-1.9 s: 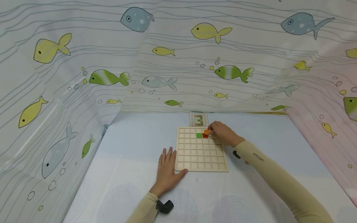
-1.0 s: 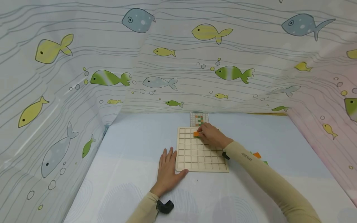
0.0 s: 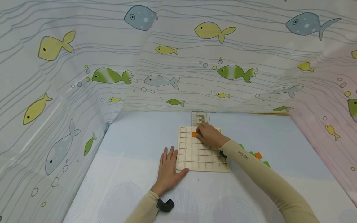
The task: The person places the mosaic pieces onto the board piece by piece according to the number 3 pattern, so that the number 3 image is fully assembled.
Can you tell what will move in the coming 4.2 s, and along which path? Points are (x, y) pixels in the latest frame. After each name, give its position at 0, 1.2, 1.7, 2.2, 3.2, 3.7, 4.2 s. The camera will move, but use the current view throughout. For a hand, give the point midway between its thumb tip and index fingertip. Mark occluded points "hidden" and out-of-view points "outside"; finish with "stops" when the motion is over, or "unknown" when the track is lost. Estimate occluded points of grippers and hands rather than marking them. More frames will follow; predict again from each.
right hand: (194, 134) (194, 135) (194, 135) (194, 135) (202, 131) (224, 136) (238, 144)

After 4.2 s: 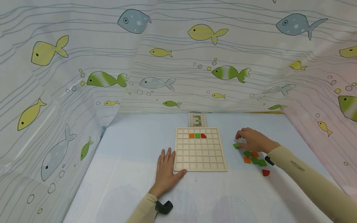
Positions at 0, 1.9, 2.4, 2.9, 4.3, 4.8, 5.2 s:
green square mosaic tile: (237, 146) (237, 147) (237, 146) (237, 146) (227, 141) (219, 141) (211, 140)
right hand: (234, 144) (237, 148) (237, 147) (237, 147) (228, 141) (219, 141) (211, 141)

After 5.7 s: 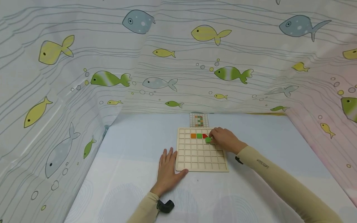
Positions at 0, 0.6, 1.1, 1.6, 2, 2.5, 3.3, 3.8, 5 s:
right hand: (208, 141) (206, 141) (206, 141) (205, 142) (205, 143) (205, 143) (205, 144) (205, 144) (224, 144)

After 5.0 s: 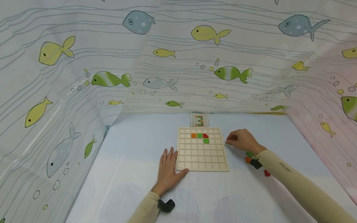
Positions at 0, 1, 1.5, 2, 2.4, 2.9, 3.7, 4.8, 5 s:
orange square mosaic tile: (257, 153) (257, 153) (257, 154) (257, 154) (257, 154) (257, 154) (257, 154) (244, 150) (239, 149)
right hand: (224, 143) (253, 151) (255, 154) (256, 155) (257, 155) (257, 156) (257, 157) (245, 151) (240, 151)

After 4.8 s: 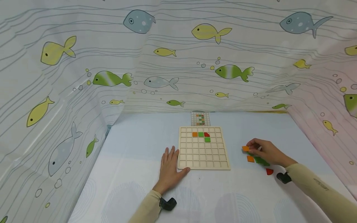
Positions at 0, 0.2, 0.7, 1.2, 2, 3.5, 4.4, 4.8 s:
orange square mosaic tile: (245, 149) (241, 148) (227, 147) (215, 145) (209, 144) stops
right hand: (246, 150) (241, 150) (227, 148) (214, 145) (208, 145) stops

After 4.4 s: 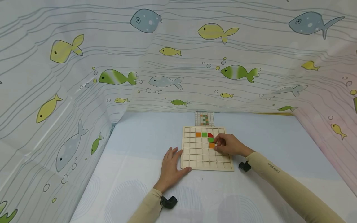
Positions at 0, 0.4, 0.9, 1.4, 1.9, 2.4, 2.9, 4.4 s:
right hand: (212, 147) (212, 147) (212, 147) (212, 147) (219, 143) (239, 145) (255, 152) (254, 154)

